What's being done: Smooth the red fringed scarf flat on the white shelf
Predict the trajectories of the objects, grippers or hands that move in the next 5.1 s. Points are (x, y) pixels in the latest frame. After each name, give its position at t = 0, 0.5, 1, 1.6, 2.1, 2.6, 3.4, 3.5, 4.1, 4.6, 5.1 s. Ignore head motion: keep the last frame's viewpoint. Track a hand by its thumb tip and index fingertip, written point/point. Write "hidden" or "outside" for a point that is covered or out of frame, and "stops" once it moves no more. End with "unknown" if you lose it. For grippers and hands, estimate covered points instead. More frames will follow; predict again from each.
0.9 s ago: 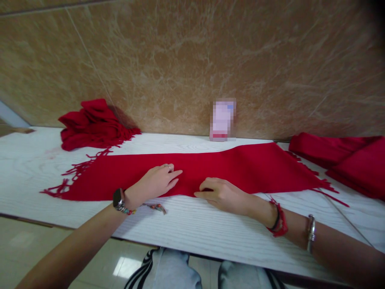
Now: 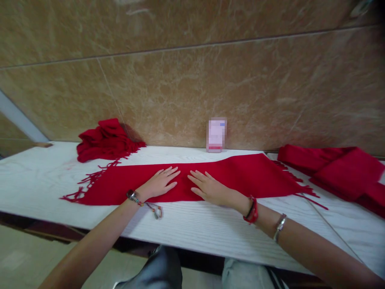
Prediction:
left hand: (176, 184)/(180, 173) (176, 185)/(176, 171) (176, 185)/(176, 171) (176, 183)/(173, 169) (171, 178)/(170, 168) (171, 177)/(171, 167) (173, 174)/(176, 171) (175, 174)/(178, 173) (172, 176)/(178, 176) (179, 203)/(178, 193) (172, 189)/(173, 186)
right hand: (191, 191)/(186, 178) (196, 176)/(194, 166) (200, 173)/(200, 164) (197, 176)/(197, 167) (211, 172)/(211, 164) (259, 162)/(256, 152) (195, 193)/(191, 185) (191, 200)/(187, 190) (203, 200)/(184, 192) (196, 188)/(191, 188) (193, 188)/(191, 185)

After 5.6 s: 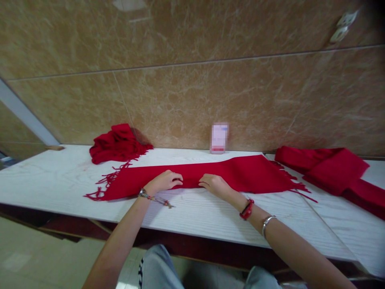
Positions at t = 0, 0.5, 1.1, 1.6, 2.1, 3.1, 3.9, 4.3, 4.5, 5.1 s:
long flat red fringed scarf: (192, 175) (191, 174) (190, 176) (190, 176) (188, 178) (186, 179) stops
left hand: (183, 183)/(183, 184) (182, 185)/(184, 184) (166, 192)/(168, 189) (158, 192)/(160, 188) (149, 194)/(154, 190) (136, 191)/(141, 187) (135, 192)/(140, 191) (127, 194)/(134, 195) (119, 196)/(133, 193) (130, 190)/(135, 182)
right hand: (199, 183)/(197, 184) (190, 184)/(189, 185) (192, 187)/(188, 187) (192, 188)/(189, 189) (186, 194)/(182, 193) (155, 191)/(155, 192) (153, 191)/(154, 191) (155, 198)/(152, 201) (154, 199)/(148, 202) (152, 200)/(144, 200)

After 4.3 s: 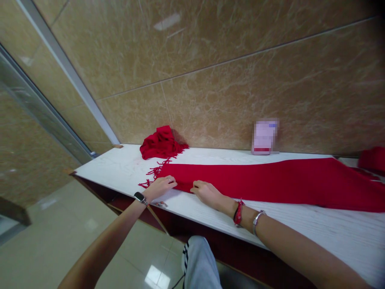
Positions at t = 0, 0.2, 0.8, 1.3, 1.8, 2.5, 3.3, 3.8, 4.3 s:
long flat red fringed scarf: (223, 181) (222, 181) (223, 181) (222, 180) (222, 181) (223, 181) (221, 182) (220, 182) (215, 183)
left hand: (170, 185)/(175, 187) (164, 186)/(174, 185) (172, 182)/(175, 175) (179, 169)/(180, 163) (168, 167)/(167, 162) (175, 179)/(177, 172) (172, 179)/(172, 172) (165, 177)/(167, 171) (157, 176)/(160, 172)
right hand: (194, 192)/(192, 194) (194, 193)/(188, 195) (193, 193)/(185, 193) (194, 194)/(184, 193) (194, 193)/(185, 192) (195, 194)/(186, 193) (200, 189)/(196, 185) (198, 187)/(193, 186) (170, 176)/(168, 172)

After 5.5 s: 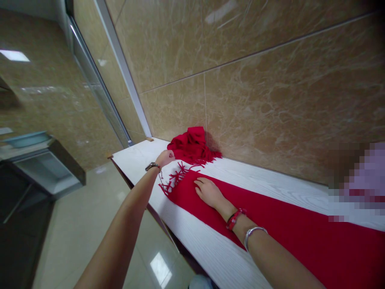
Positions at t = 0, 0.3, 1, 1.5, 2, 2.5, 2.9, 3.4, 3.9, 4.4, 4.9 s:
long flat red fringed scarf: (256, 217) (256, 216) (256, 219) (255, 219) (257, 219) (256, 219) (256, 220) (260, 222) (276, 229) (274, 221) (269, 222)
left hand: (178, 161)/(178, 162) (183, 183)/(187, 175) (186, 183)/(187, 177) (174, 185)/(179, 182) (171, 191)/(178, 190) (168, 188)/(175, 187) (165, 180)/(170, 176) (170, 179)/(169, 172) unknown
right hand: (196, 187)/(194, 182) (196, 187)/(194, 182) (196, 187)/(194, 182) (196, 188)/(193, 182) (196, 188)/(193, 182) (196, 187)/(194, 182) (196, 187)/(194, 182) (196, 187)/(194, 180) (215, 210)/(215, 195) (218, 211)/(217, 197) (218, 212)/(217, 197)

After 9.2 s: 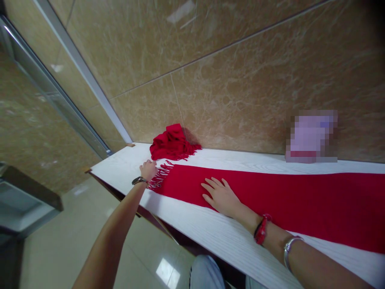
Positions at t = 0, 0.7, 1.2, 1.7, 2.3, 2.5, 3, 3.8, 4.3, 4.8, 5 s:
long flat red fringed scarf: (240, 194) (242, 193) (243, 190) (252, 190) (257, 189) (260, 192) (264, 192) (267, 192) (269, 193) (276, 193) (276, 194)
left hand: (160, 168)/(162, 166) (191, 178)/(193, 169) (196, 180)/(197, 172) unknown
right hand: (204, 195)/(202, 185) (203, 195)/(201, 184) (263, 193)/(253, 181) (243, 191)/(238, 178) outside (352, 206)/(330, 184) outside/(370, 221) outside outside outside outside

